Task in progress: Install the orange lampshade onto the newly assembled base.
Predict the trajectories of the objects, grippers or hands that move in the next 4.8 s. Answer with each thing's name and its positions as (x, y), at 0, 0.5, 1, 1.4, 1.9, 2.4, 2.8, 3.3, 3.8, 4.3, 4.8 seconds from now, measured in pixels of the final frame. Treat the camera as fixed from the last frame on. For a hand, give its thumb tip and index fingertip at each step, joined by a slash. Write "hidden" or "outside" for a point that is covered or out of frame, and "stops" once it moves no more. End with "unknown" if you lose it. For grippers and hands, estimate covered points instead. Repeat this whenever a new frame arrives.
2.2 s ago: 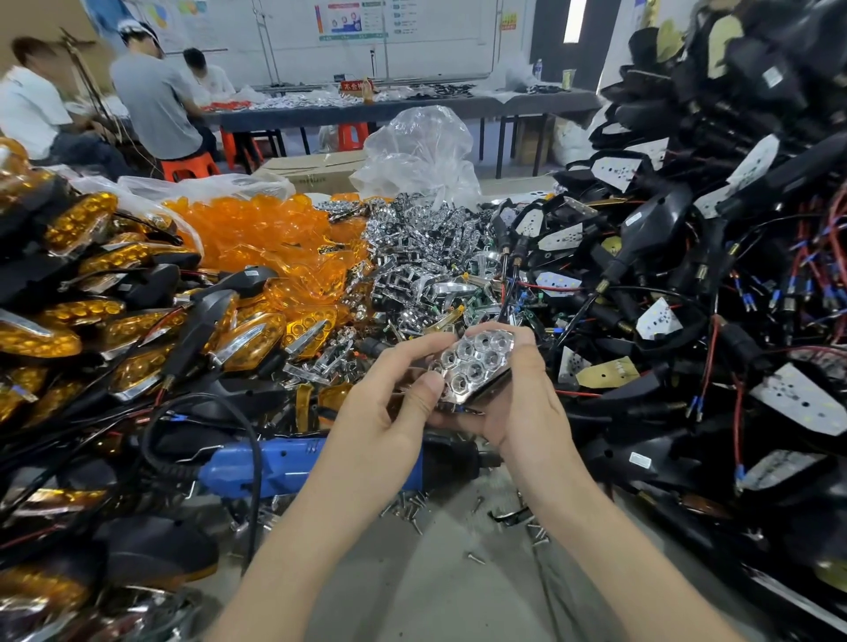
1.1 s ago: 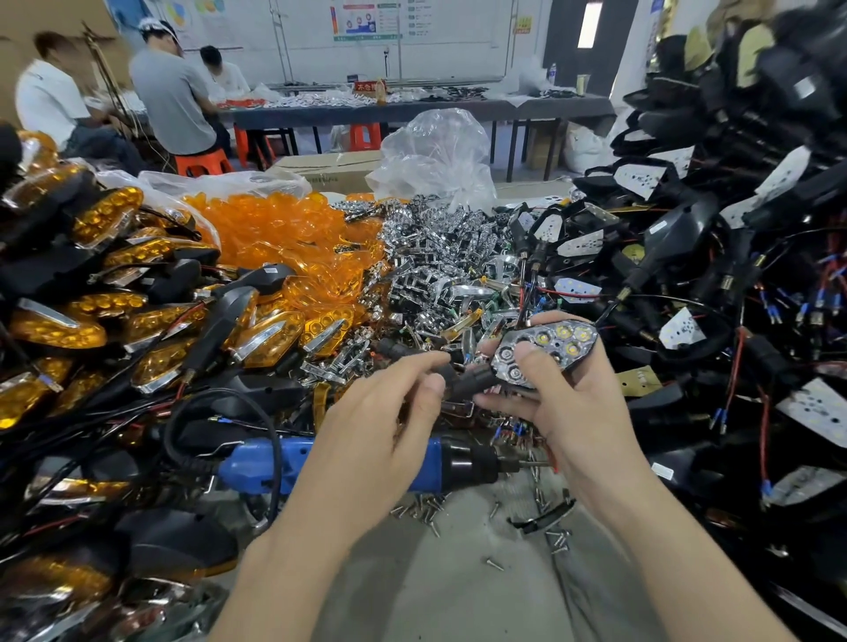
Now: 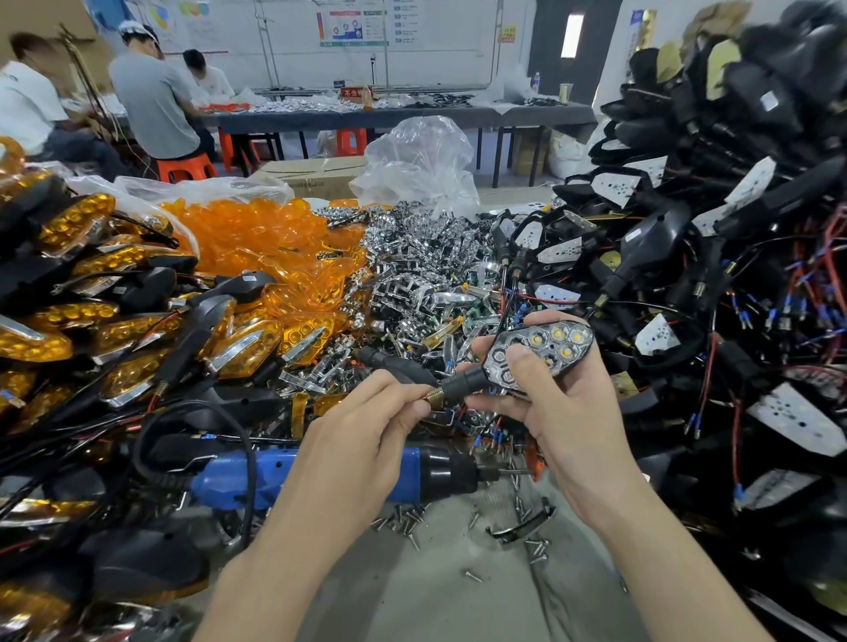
black lamp base with chrome LED reflector and wire: (536, 355) (544, 353) (541, 350) (544, 351) (544, 353) (489, 377) (490, 378) (545, 359) (544, 360) (538, 363) (532, 366)
left hand: (421, 401)/(432, 390) (429, 402)/(441, 379) (431, 401)/(442, 378) (431, 401)/(443, 380) (432, 400)/(445, 384) (457, 402)/(457, 355) (455, 397)/(460, 361) (442, 413)/(444, 406) (442, 412)/(443, 420) (435, 402)/(435, 426) (434, 403)/(424, 435)
right hand: (509, 349)/(522, 329) (520, 347)/(530, 325) (517, 341)/(502, 326) (517, 336)/(509, 321) (517, 340)/(504, 330) (516, 340)/(462, 346) (515, 339)/(462, 349) (569, 322)/(516, 330) (566, 329)/(514, 336) (556, 332)/(511, 338) (549, 335)/(510, 343)

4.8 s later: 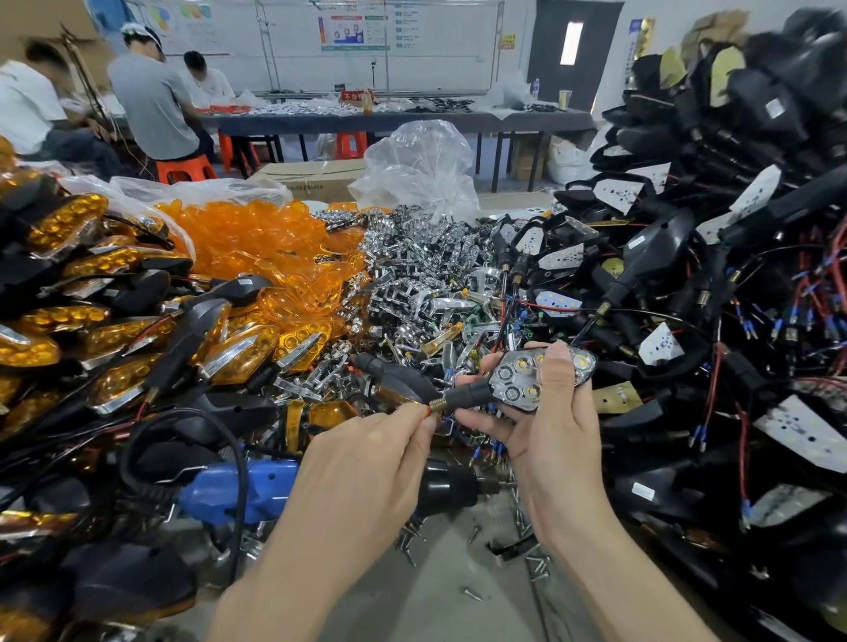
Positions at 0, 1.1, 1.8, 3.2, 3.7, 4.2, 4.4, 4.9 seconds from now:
black lamp base with chrome LED reflector and wire: (536, 376) (481, 409) (480, 411) (481, 415) (474, 418) (514, 399) (545, 406) (509, 409)
left hand: (434, 413)/(423, 447) (471, 406)/(489, 372) (492, 419)/(493, 376) unknown
right hand: (553, 344)/(513, 351) (483, 367)/(444, 381) (482, 362)/(448, 374) (522, 351)/(453, 388) (473, 365)/(435, 392) (530, 341)/(507, 357) (537, 343)/(527, 350) (493, 368)/(484, 371)

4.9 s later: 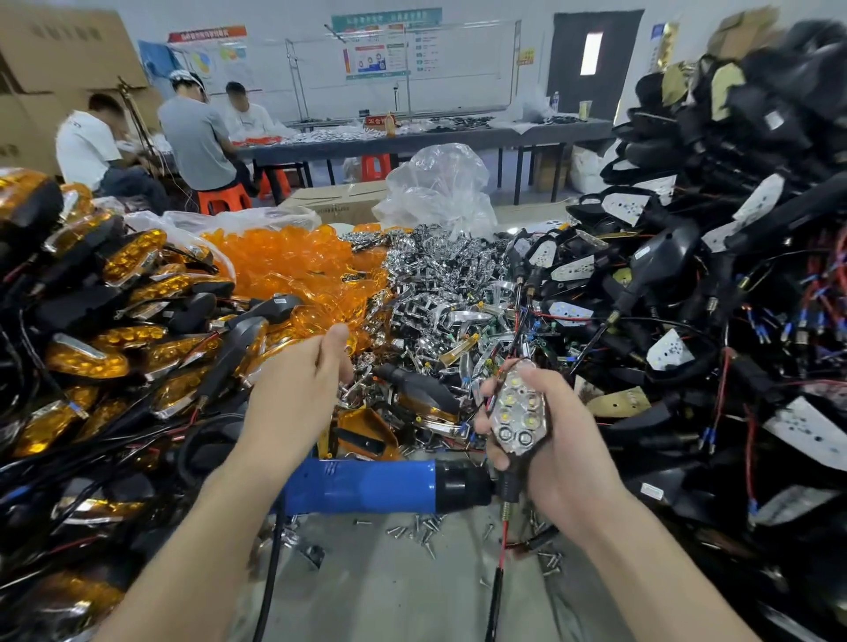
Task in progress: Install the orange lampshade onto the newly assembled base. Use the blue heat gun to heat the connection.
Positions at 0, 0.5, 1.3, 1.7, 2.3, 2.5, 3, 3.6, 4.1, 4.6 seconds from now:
black lamp base with chrome LED reflector and wire: (517, 410) (505, 403) (508, 406) (496, 394) (497, 386) (497, 382) (490, 394) (480, 393) (503, 403) (499, 393)
orange lampshade: hidden hidden (296, 291) (429, 387) (447, 408) (451, 408) (453, 394) (458, 392) (478, 388) (475, 381)
left hand: (338, 322)/(353, 374) (338, 346)/(323, 328) (324, 287)/(293, 262) (445, 384)/(442, 377) (473, 429)/(466, 398) (475, 431)/(470, 401) (473, 421)/(472, 390) (477, 414)/(475, 386) (489, 438)/(497, 404) (481, 422)/(489, 379)
right hand: (501, 373)/(494, 376) (486, 383)/(477, 378) (491, 383)/(486, 376) (504, 372)/(471, 359) (499, 363)/(485, 332) (498, 365)/(491, 323) (478, 377)/(472, 332) (465, 386)/(456, 340) (462, 396)/(457, 365) (465, 379)/(456, 356)

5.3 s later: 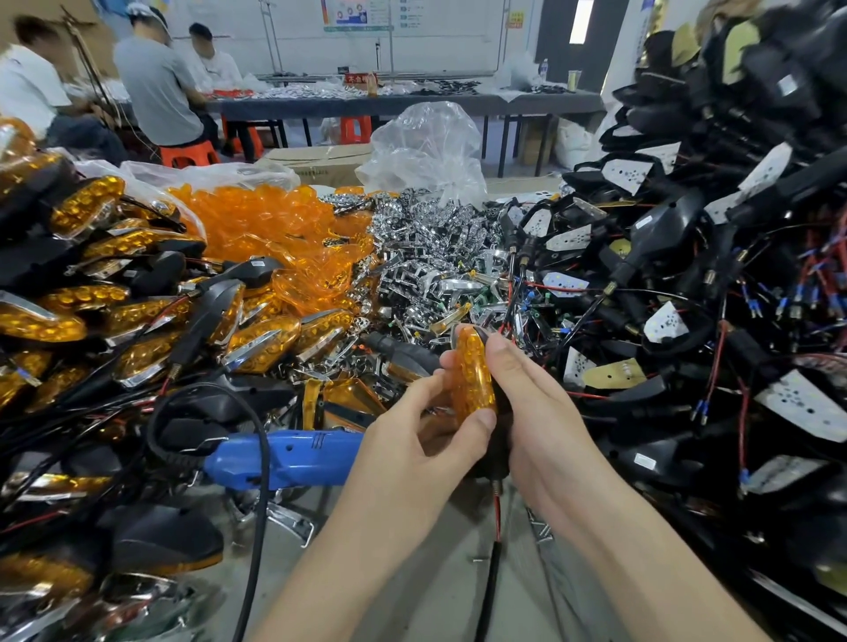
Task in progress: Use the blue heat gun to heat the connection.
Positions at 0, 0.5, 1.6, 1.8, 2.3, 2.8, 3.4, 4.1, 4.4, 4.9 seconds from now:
black lamp base with chrome LED reflector and wire: (496, 390) (503, 378) (463, 397) (470, 377) (452, 384) (479, 379) (449, 396) (444, 399) (427, 393) (463, 432)
orange lampshade: (471, 376) (473, 378) (440, 392) (444, 379) (433, 389) (470, 365) (473, 386) (465, 387) (451, 376) (438, 411)
left hand: (487, 414)/(484, 378) (445, 367)/(480, 367) (419, 362)/(479, 355) (424, 374)/(465, 353) (414, 379)/(444, 356) (479, 387)/(467, 315) (514, 431)/(453, 332) (489, 405)/(453, 341) (469, 392)/(457, 339) (414, 373)/(442, 342)
right hand: (487, 339)/(450, 339) (461, 367)/(445, 341) (433, 397)/(442, 313) (445, 375)/(443, 304) (413, 405)/(424, 336) (503, 337)/(447, 331) (475, 348)/(421, 386) (478, 363)/(434, 376) (469, 350)/(415, 363) (449, 363)/(406, 368)

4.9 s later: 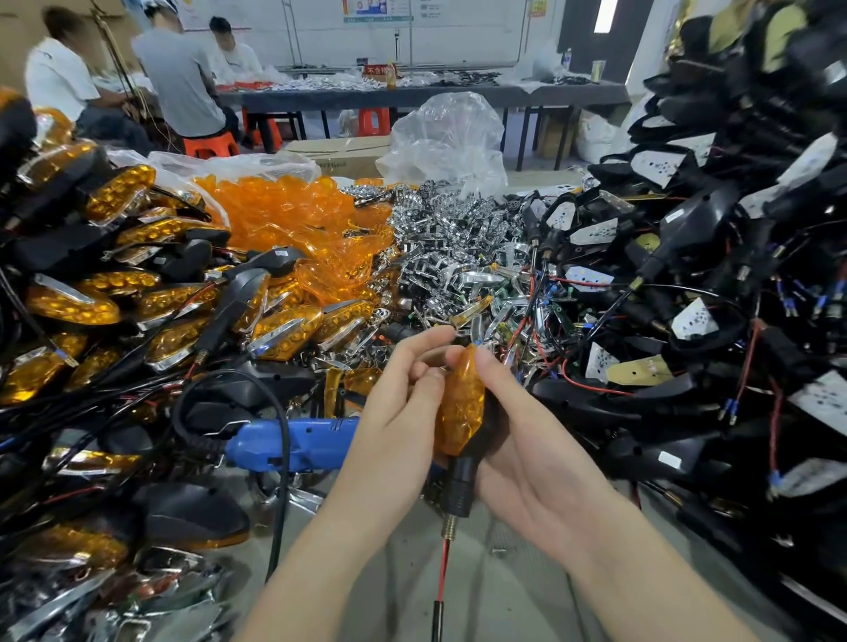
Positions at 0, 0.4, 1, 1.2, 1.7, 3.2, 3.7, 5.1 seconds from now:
black lamp base with chrome LED reflector and wire: (484, 424) (478, 420) (557, 399) (554, 396) (555, 394) (535, 410) (522, 392) (555, 398)
orange lampshade: (461, 402) (457, 403) (558, 391) (555, 388) (553, 386) (560, 410) (522, 383) (557, 390)
left hand: (436, 365)/(465, 335) (437, 363)/(460, 334) (344, 348)/(367, 326) (337, 348)/(359, 326) (348, 348)/(371, 329) (571, 464)/(523, 411) (511, 384)/(505, 404) (455, 508)/(442, 496)
right hand: (473, 355)/(429, 359) (472, 351)/(424, 359) (554, 321)/(553, 353) (549, 322)/(549, 353) (561, 318)/(558, 353) (560, 320)/(563, 375) (516, 315)/(494, 340) (530, 340)/(536, 348)

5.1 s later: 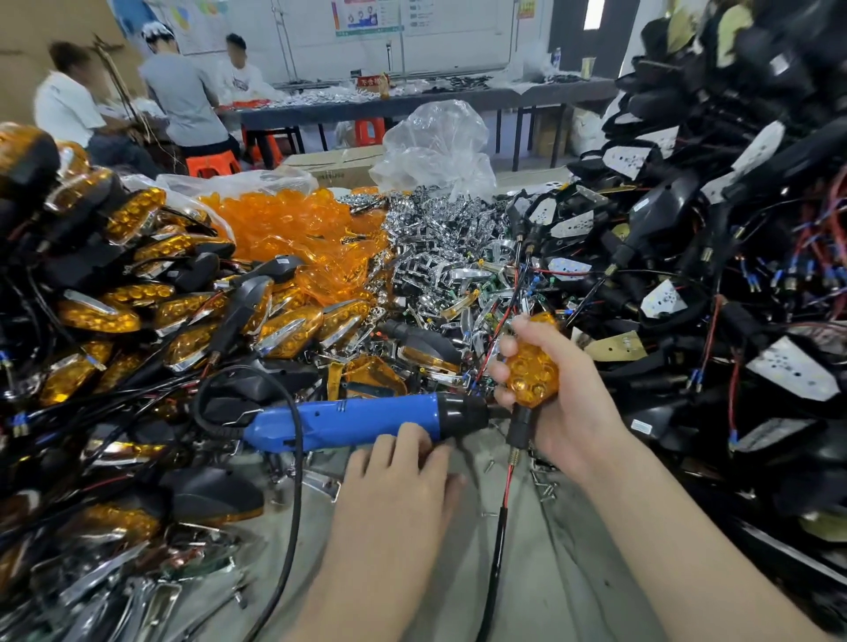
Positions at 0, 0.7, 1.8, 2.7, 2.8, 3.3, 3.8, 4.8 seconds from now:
black lamp base with chrome LED reflector and wire: (532, 373) (509, 369) (528, 353) (531, 361) (529, 359) (526, 360) (509, 357) (520, 353)
orange lampshade: (533, 365) (509, 362) (528, 346) (531, 355) (529, 353) (526, 353) (509, 353) (520, 347)
chrome trim strip: hidden hidden hidden hidden hidden hidden (470, 333) (458, 347)
left hand: (449, 479)/(437, 470) (443, 390)/(444, 389) (494, 435)/(499, 426) (468, 320)/(456, 304) (467, 319)/(460, 303) (460, 294)/(452, 286) (456, 342)/(444, 347) (448, 346)/(469, 332)
right hand: (506, 322)/(513, 330) (504, 309)/(486, 325) (532, 299)/(505, 311) (529, 305)/(498, 317) (529, 305)/(497, 315) (524, 305)/(493, 316) (488, 321)/(483, 313) (494, 317)/(494, 304)

